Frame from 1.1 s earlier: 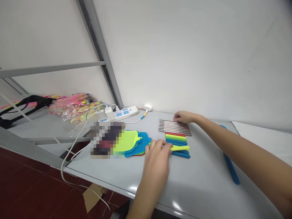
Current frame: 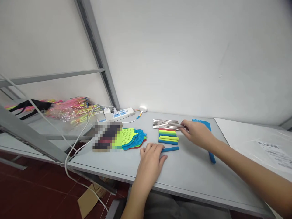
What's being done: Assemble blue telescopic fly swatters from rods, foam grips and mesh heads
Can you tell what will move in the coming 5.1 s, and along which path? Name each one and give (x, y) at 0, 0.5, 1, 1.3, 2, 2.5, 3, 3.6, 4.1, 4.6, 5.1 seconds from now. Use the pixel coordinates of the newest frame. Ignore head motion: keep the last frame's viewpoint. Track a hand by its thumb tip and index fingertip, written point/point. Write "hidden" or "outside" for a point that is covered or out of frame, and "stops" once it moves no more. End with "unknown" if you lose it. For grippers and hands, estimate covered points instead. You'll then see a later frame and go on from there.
blue foam grip: (169, 150) (168, 158) (197, 163) (195, 166) (179, 166) (182, 169) (179, 162) (176, 162) (173, 167) (172, 171) hidden
telescopic metal rod: (179, 127) (209, 144) (230, 154) (237, 161) (239, 168) (201, 142) (185, 146) (186, 144) (181, 150) (178, 154) hidden
yellow-green mesh swatter head: (125, 137) (125, 137) (125, 137) (125, 137) (125, 137) (125, 137) (125, 137) (125, 137) (125, 137) (125, 138) (119, 138)
left hand: (164, 156)/(166, 151) (164, 155)/(165, 148) (201, 164)/(203, 159) (203, 168)/(200, 164) (187, 163)/(183, 172) (190, 166)/(187, 176) (184, 161)/(187, 157) (155, 166)/(166, 150) (135, 148)/(140, 141) (121, 150)/(126, 140) (118, 147)/(118, 145)
right hand: (180, 128)/(183, 130) (200, 146)/(192, 150) (210, 152)/(203, 157) (215, 158)/(209, 163) (217, 161)/(208, 164) (191, 146)/(189, 155) (182, 132)/(183, 150) (182, 130)/(187, 149) (172, 142)/(179, 156) (169, 150)/(174, 164) (159, 151)/(162, 157)

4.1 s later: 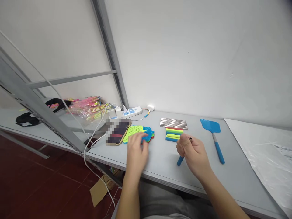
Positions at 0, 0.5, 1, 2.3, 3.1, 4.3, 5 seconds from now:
blue foam grip: (181, 160) (179, 165) hidden (210, 148) (214, 151) hidden (198, 162)
telescopic metal rod: (188, 145) (185, 149) hidden hidden hidden (205, 147) (187, 147)
blue mesh swatter head: (144, 136) (144, 136) (136, 134) (170, 150) (174, 154) (152, 143) (156, 137)
yellow-green mesh swatter head: (133, 133) (134, 134) (129, 133) (145, 142) (137, 145) hidden hidden
left hand: (144, 142)/(149, 137) (131, 144)/(136, 135) (129, 140)/(129, 138) (143, 151)/(144, 152) (143, 152)/(142, 146) (155, 143)/(162, 134) (163, 135)/(169, 129)
right hand: (180, 137)/(186, 150) (176, 145)/(182, 158) (168, 144)/(170, 150) (186, 155)/(181, 149) (192, 154)/(185, 151) (195, 145)/(188, 148) (191, 158)/(186, 163)

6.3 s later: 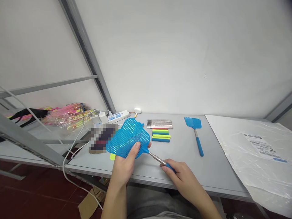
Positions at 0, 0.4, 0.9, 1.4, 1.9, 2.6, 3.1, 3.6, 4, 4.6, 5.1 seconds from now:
blue foam grip: (171, 168) (173, 165) (173, 164) (173, 163) (177, 166) (200, 172) (221, 177) (212, 171) (237, 175) (235, 172) (279, 174)
telescopic metal rod: (157, 159) (163, 157) (163, 156) (160, 154) (164, 158) (161, 161) (164, 160) (155, 159) (157, 154) (146, 147) (158, 141)
blue mesh swatter head: (129, 139) (139, 136) (138, 135) (135, 139) (138, 142) (132, 146) (114, 144) (90, 146) (76, 136) (49, 120) (65, 115)
left hand: (139, 143)/(140, 136) (150, 141)/(153, 138) (149, 141)/(152, 140) (148, 146)/(160, 142) (151, 148)/(160, 148) (147, 152)/(157, 154) (132, 149)/(141, 148) (127, 152)/(135, 154) (104, 138)/(112, 141) (128, 137)/(135, 142) (130, 130)/(139, 129)
right hand: (164, 166)/(163, 174) (166, 164)/(169, 174) (169, 163)/(167, 173) (169, 162)/(165, 159) (169, 164)/(165, 167) (168, 166)/(171, 177) (183, 169)/(181, 173) (176, 166)/(176, 171) (195, 166)/(196, 171) (194, 162)/(193, 166) (223, 162)/(221, 161)

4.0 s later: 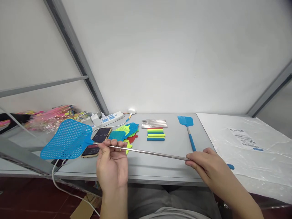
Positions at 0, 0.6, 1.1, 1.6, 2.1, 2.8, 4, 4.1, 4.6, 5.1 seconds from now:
blue foam grip: (224, 165) (222, 163) (256, 161) (248, 159) (255, 153) (257, 154) (255, 161) (245, 159) (248, 166) (208, 165)
telescopic metal rod: (153, 153) (142, 147) (153, 140) (152, 138) (167, 142) (169, 155) (200, 159) (198, 158) (196, 162) (163, 158)
blue mesh swatter head: (68, 141) (38, 125) (56, 119) (60, 113) (83, 129) (80, 156) (140, 155) (139, 155) (142, 155) (115, 149)
left hand: (99, 141)/(107, 144) (124, 138)/(131, 143) (126, 131)/(134, 130) (149, 133)/(155, 135) (157, 137)/(162, 139) (113, 154)/(124, 149) (156, 154)/(166, 153) (158, 153)/(168, 153) (160, 156)/(171, 153) (125, 148)/(134, 140)
right hand: (189, 161)/(189, 165) (187, 157)/(187, 161) (212, 155)/(211, 154) (211, 152)/(208, 152) (209, 149)/(201, 145) (222, 151)/(216, 154) (219, 153)/(211, 159) (215, 153)/(206, 159) (194, 157)/(182, 159) (208, 152)/(200, 162)

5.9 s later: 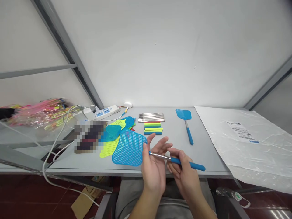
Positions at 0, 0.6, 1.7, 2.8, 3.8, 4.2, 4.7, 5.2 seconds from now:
blue foam grip: (188, 164) (177, 154) (192, 139) (192, 141) (191, 140) (190, 139) (180, 139) (165, 139)
telescopic metal rod: (161, 156) (169, 131) (187, 123) (180, 123) (181, 122) (181, 122) (175, 123) (172, 124)
blue mesh swatter head: (130, 149) (165, 100) (189, 110) (178, 112) (180, 111) (181, 111) (166, 112) (155, 116)
left hand: (145, 144)/(153, 136) (173, 137)/(176, 133) (188, 132)/(184, 136) (184, 132)/(180, 135) (183, 130)/(180, 134) (184, 129)/(180, 134) (148, 139)/(150, 133) (147, 142)/(148, 140)
right hand: (181, 150)/(169, 150) (171, 161)/(169, 152) (194, 133)/(193, 137) (191, 136)/(190, 135) (188, 133)/(188, 135) (188, 133)/(188, 134) (176, 130)/(175, 132) (149, 114)/(149, 111)

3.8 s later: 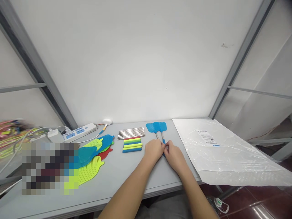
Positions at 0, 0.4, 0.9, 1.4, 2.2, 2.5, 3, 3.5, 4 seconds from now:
blue foam grip: (163, 153) (163, 153) (160, 153) (157, 154) stops
telescopic metal rod: (157, 136) (157, 137) (154, 138) (154, 139) stops
blue foam grip: (132, 150) (132, 150) (132, 153) (133, 156) (127, 166) (114, 168) (124, 170) (123, 173) (125, 172)
telescopic metal rod: hidden hidden hidden (132, 132) (129, 113) (126, 132) (125, 141) (121, 143) (110, 161)
left hand: (162, 144)/(160, 148) (162, 143)/(160, 148) (126, 159)/(128, 151) (124, 162)/(126, 160) (117, 165)/(117, 169) (112, 166)/(114, 167) (126, 164)/(124, 175) (126, 165)/(126, 175) (126, 165)/(127, 174)
right hand: (165, 146)/(166, 148) (165, 146)/(166, 147) (153, 145)/(153, 147) (129, 131)/(129, 128) (130, 117)/(129, 115) (120, 127)/(120, 126) (116, 139)/(115, 139) (113, 141)/(110, 143) (110, 142)/(106, 149)

